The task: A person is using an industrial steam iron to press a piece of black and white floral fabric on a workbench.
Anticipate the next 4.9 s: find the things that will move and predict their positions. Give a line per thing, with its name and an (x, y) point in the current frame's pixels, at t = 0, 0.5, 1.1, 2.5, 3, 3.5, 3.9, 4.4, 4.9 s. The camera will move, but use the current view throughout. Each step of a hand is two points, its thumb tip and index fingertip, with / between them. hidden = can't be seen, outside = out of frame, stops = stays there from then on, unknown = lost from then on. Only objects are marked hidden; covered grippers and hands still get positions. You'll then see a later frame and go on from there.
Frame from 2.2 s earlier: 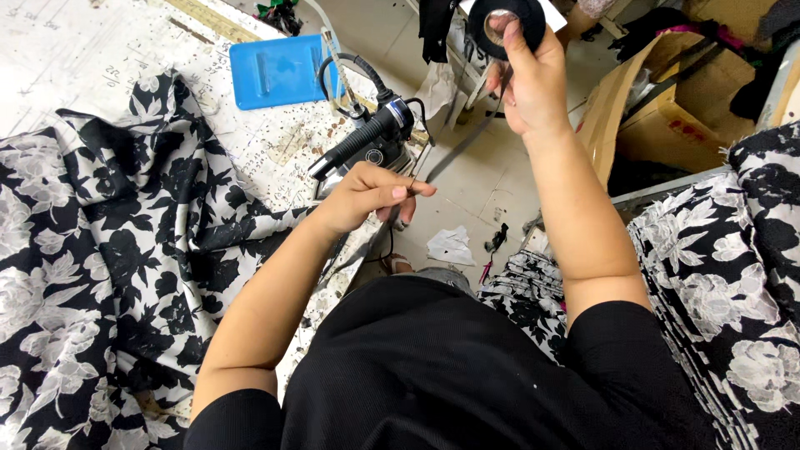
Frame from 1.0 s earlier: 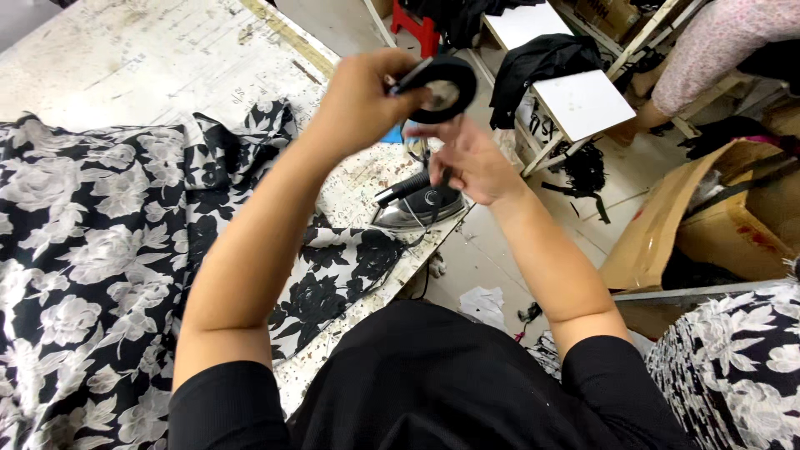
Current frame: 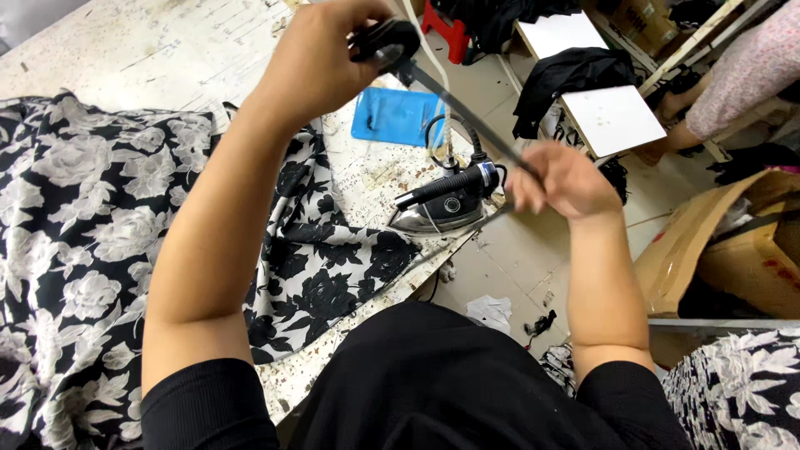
roll of black tape: (385, 42) (431, 90) (421, 66) (205, 204) (228, 391) (228, 412) stops
small black thread snips: (397, 59) (398, 83) (300, 124) hidden hidden hidden hidden (284, 313) (210, 348)
left hand: (375, 58)/(394, 38) (422, 106)/(425, 81) (337, 134)/(330, 93) (198, 231)/(198, 219) (221, 407)/(221, 402) (199, 430)/(186, 420) (291, 312)/(305, 288) (310, 308)/(311, 315) (234, 337)/(234, 340)
right hand: (546, 192)/(512, 174) (451, 108)/(452, 77) (425, 68)/(427, 51) (418, 203)/(412, 213) unknown

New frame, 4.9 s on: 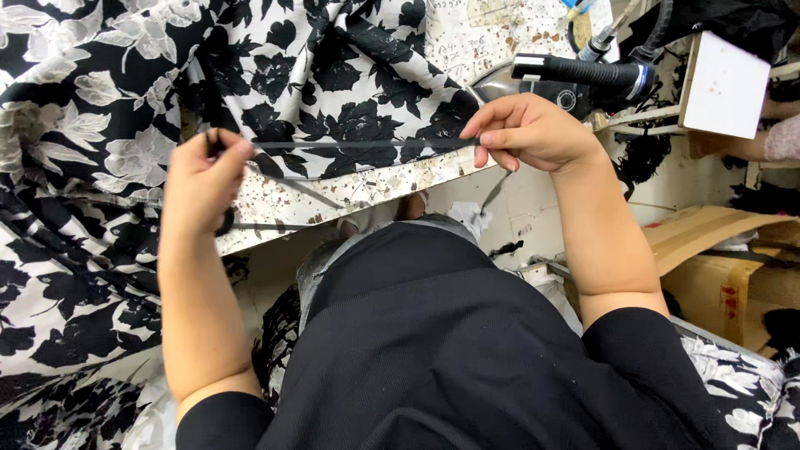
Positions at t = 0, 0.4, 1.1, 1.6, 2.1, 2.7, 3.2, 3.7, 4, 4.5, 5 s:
small black thread snips: (215, 146) (132, 142) (135, 127) (421, 148) (429, 142) (432, 150) (438, 145) (438, 143) (380, 142) (318, 169) (316, 165)
left hand: (247, 146)/(246, 149) (164, 146)/(166, 155) (149, 143)/(130, 135) (439, 162)/(438, 162) (443, 161)/(447, 146) (432, 157)/(427, 154) (438, 149)/(429, 147) (439, 147)/(429, 145) (391, 152)/(386, 154) (328, 173)/(327, 178) (323, 169)/(313, 166)
right hand: (482, 144)/(467, 134) (494, 133)/(479, 129) (481, 136)/(471, 129) (451, 166)/(436, 149) (475, 153)/(464, 141) (489, 142)/(495, 139) (520, 141)/(521, 136) (455, 162)/(467, 128) (452, 169)/(458, 135) (454, 169)/(458, 138) (442, 175)/(453, 140)

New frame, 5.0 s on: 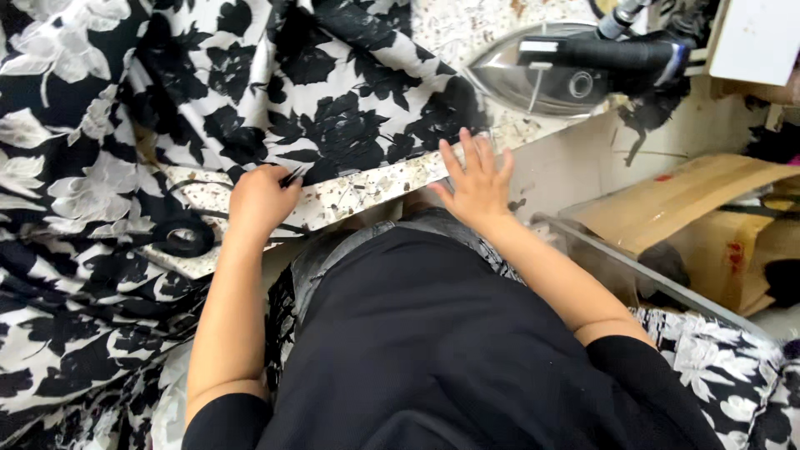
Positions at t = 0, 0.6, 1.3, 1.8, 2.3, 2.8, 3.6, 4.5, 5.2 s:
steam iron with black handle: (571, 70) (571, 70) (560, 50) (586, 37) stops
left hand: (299, 183)/(289, 177) (301, 182)/(289, 178) (300, 177)/(285, 196) (300, 177)/(290, 175) (302, 179)/(290, 178) (309, 183)/(296, 174) (304, 185)/(302, 182) (301, 178)/(297, 168) (308, 180)/(299, 176)
right hand: (431, 179)/(441, 140) (471, 153)/(474, 158) (567, 33)/(595, 1) (485, 121)/(495, 116) (481, 130)/(488, 130) (492, 121)/(497, 123) (433, 168)/(436, 136) stops

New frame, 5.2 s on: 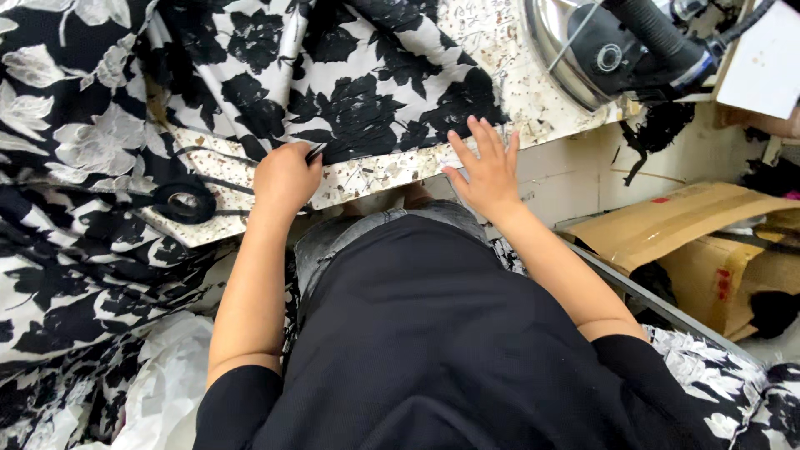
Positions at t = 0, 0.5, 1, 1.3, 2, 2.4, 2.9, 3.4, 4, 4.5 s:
steam iron with black handle: (608, 48) (608, 48) (546, 87) (506, 112) (431, 127) (408, 133) (378, 137) (383, 140) (391, 142) (495, 127)
small black thread snips: (314, 154) (313, 152) (309, 152) (309, 153) (306, 153) (295, 151) (249, 148) (216, 165) (200, 170) (280, 215)
left hand: (319, 162)/(310, 157) (317, 158)/(308, 162) (312, 154)/(301, 170) (312, 162)/(303, 160) (307, 164)/(300, 157) (296, 158)/(287, 154) (253, 145)/(254, 147) (224, 158)/(224, 161) (210, 168)/(207, 166) (294, 211)/(288, 211)

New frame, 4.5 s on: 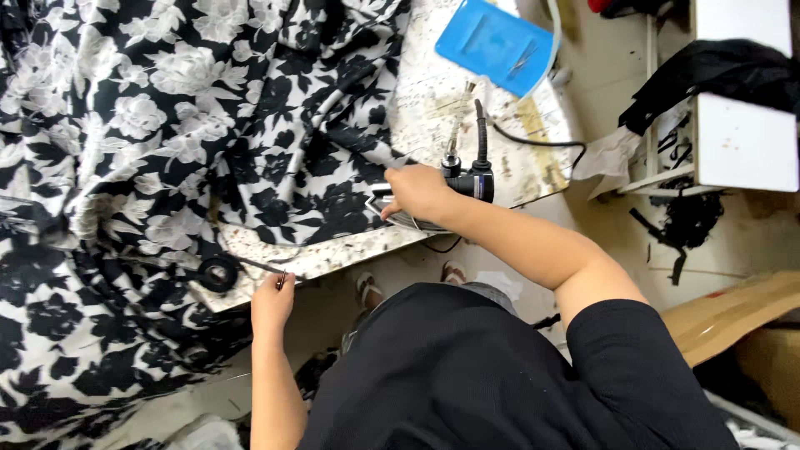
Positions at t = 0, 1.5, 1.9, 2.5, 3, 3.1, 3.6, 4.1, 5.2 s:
roll of black tape: (218, 273) (218, 273) (218, 273) (218, 273) (218, 273) (218, 273) (218, 273) (218, 273) (288, 218)
steam iron with black handle: (429, 198) hidden (496, 40) stops
small black thread snips: (281, 281) (260, 326) (276, 339) (280, 305) (312, 243) (313, 242) (317, 236) (303, 249) hidden
left hand: (291, 276)/(289, 281) (269, 322)/(264, 332) (285, 330)/(278, 338) (289, 307)/(278, 300) (320, 247)/(309, 237) (321, 244)/(311, 234) (321, 234)/(319, 228) (310, 254)/(300, 243) (270, 226)/(272, 211)

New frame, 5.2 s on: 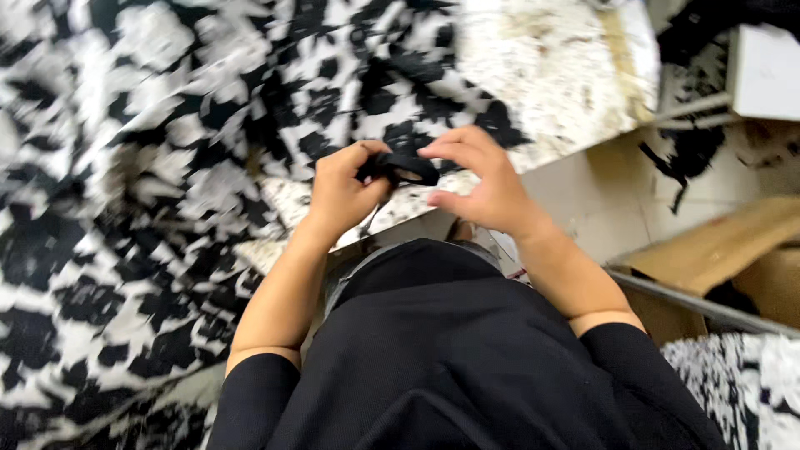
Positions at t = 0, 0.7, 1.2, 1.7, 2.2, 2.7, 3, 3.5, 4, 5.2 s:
roll of black tape: (404, 169) hidden hidden hidden (623, 81) (644, 86) (655, 61) (633, 53) (516, 48) (416, 84)
black and white floral fabric piece: (369, 94) (369, 94) (392, 73) outside outside stops
small black thread snips: hidden (544, 171) hidden hidden hidden (529, 110) (526, 156) (494, 104) (470, 79) hidden
left hand: (382, 179)/(389, 161) (554, 184)/(556, 186) (484, 129)/(473, 118) outside (441, 53)/outside (554, 114)/(549, 120) (528, 174)/(527, 169) (534, 108)/(539, 78) (497, 62)/(499, 51) (410, 91)/(404, 85)
right hand: (423, 202)/(424, 158) outside unknown

